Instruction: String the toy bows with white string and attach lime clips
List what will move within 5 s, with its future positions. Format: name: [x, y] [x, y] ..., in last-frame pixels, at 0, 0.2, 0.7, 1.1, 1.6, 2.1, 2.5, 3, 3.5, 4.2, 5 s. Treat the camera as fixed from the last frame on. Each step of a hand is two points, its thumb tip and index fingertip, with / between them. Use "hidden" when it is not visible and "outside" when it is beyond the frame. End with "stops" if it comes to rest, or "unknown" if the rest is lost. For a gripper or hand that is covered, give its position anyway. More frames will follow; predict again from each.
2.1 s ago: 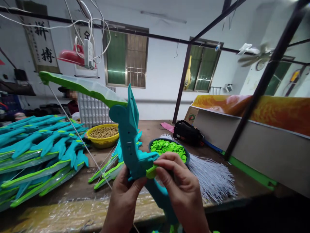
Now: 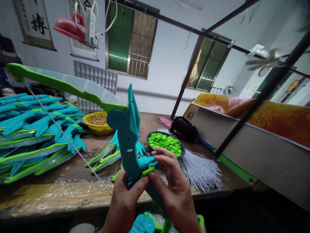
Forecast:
teal and lime toy bow: [139, 168] [138, 173] [139, 175] [134, 175] [125, 151] [105, 150] [118, 162] [120, 164] [126, 172] [129, 184] [135, 195]
lime plastic clip: [149, 172] [147, 175] [149, 176] [145, 178] [126, 151] hidden hidden hidden hidden hidden hidden
lime plastic clip: hidden hidden hidden hidden hidden hidden hidden [167, 142] [133, 168] [134, 180] [141, 196]
white bow string: [75, 148] [93, 172] [91, 172] [74, 162] [98, 155] [121, 132] [130, 163] [139, 177] [142, 198] [144, 207] [146, 211]
left hand: [147, 174]/[145, 164] [147, 178]/[145, 164] [148, 177]/[146, 163] [144, 179]/[142, 164] [119, 150]/[127, 148] [105, 149]/[113, 146] [109, 166]/[120, 163] [113, 159]/[129, 174] [125, 168]/[133, 181] [129, 178]/[136, 193] [146, 213]/[142, 206]
right hand: [152, 173]/[151, 161] [152, 174]/[149, 173] [150, 176]/[151, 166] [146, 178]/[144, 161] [149, 157]/[148, 140] [166, 160]/[169, 163] [160, 149]/[162, 148] [164, 137]/[167, 139] [134, 171]/[130, 171] [131, 175]/[128, 175] [140, 201]/[134, 184]

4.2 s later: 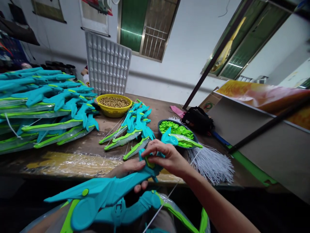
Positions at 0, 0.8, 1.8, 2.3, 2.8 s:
teal and lime toy bow: [147, 166] [153, 178] [161, 137] [140, 123] [141, 122]
teal and lime toy bow: [121, 212] [121, 212] [121, 212] [119, 209] [117, 206]
lime plastic clip: [150, 162] [157, 179] [163, 132] hidden hidden
white bow string: [170, 194] [172, 198] [122, 125] [115, 115] [112, 115]
left hand: [144, 160]/[150, 175] [162, 195]/[157, 188] [115, 186]/[134, 158] [137, 121]/[135, 120] [143, 150]/[144, 144]
right hand: [147, 158]/[144, 157] [156, 183]/[150, 167] [176, 145]/[174, 135] unknown

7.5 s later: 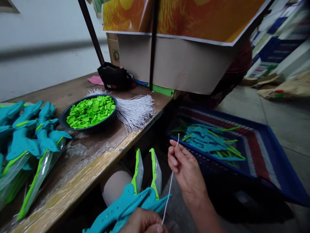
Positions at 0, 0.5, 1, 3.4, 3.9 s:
teal and lime toy bow: [116, 210] [128, 197] [135, 205] outside outside
white bow string: [171, 181] [158, 185] [154, 156] [62, 211] hidden
right hand: [173, 147]/[171, 141] [152, 153]/[150, 158] [150, 150]/[146, 154] unknown

